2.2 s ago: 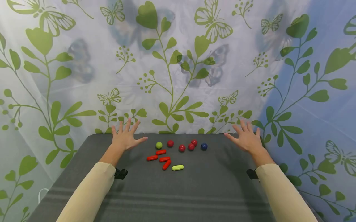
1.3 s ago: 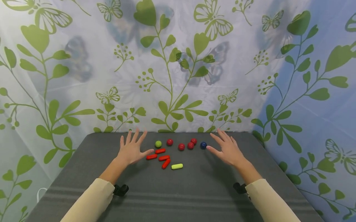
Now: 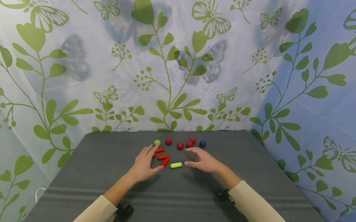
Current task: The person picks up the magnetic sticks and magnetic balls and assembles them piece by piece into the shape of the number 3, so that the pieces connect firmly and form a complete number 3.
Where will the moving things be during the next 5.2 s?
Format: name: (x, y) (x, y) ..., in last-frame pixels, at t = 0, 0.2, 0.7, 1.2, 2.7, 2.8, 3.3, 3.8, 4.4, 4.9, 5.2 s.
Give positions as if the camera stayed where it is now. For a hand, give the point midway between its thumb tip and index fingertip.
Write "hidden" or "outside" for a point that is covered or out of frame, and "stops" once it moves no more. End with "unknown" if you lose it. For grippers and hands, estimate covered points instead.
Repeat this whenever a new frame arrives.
yellow-green magnetic stick: (176, 165) (176, 165) (176, 165) (176, 165) (177, 171) (178, 172) (179, 180) (180, 184) stops
left hand: (163, 156) (164, 159) (167, 167) (169, 170) (172, 174) (173, 175) (176, 183) (177, 187) stops
right hand: (188, 157) (185, 160) (181, 165) (181, 167) (183, 173) (184, 174) (186, 183) (186, 188) (190, 184) (198, 174) (199, 171)

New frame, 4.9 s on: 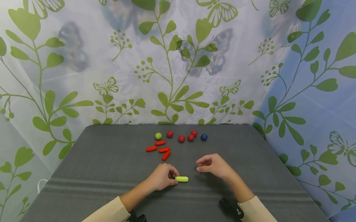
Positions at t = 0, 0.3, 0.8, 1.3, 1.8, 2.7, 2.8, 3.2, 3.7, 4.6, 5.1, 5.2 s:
right hand: (200, 168) (201, 165) (204, 158) (207, 148) (209, 140) (208, 137) (208, 136) (207, 137) (207, 137) (207, 138) (206, 142) (206, 143)

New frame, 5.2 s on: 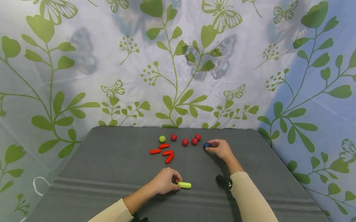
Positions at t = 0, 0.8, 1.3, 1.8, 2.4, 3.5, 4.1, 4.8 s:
blue magnetic ball: (206, 146) (205, 154) (204, 161) (204, 166) (203, 171) (200, 180) (196, 182) (195, 182)
right hand: (210, 146) (208, 154) (207, 162) (207, 167) (206, 173) (202, 181) (199, 183) (198, 184)

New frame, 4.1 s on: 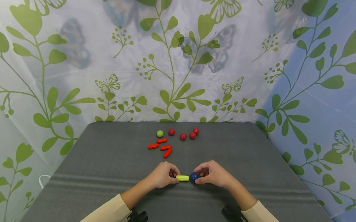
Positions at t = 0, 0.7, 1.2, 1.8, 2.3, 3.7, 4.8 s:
left hand: (181, 181) (182, 181) (182, 180) (181, 179) (178, 174) (161, 137) (162, 133)

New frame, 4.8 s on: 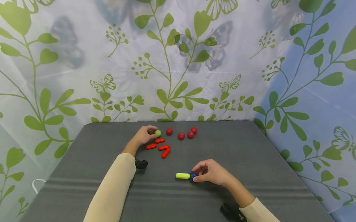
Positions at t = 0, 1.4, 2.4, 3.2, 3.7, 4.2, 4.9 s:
green magnetic ball: (158, 133) (154, 136) (150, 140) (157, 149) (162, 161) (167, 170) (170, 174)
left hand: (160, 133) (157, 136) (153, 141) (160, 151) (166, 163) (170, 172) (173, 176)

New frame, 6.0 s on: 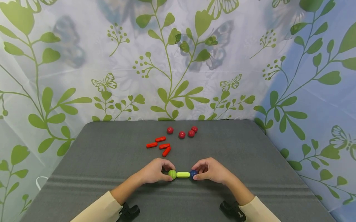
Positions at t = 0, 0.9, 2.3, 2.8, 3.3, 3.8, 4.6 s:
right hand: (195, 176) (195, 175) (182, 152) (178, 150) (174, 149) (170, 150) (170, 150)

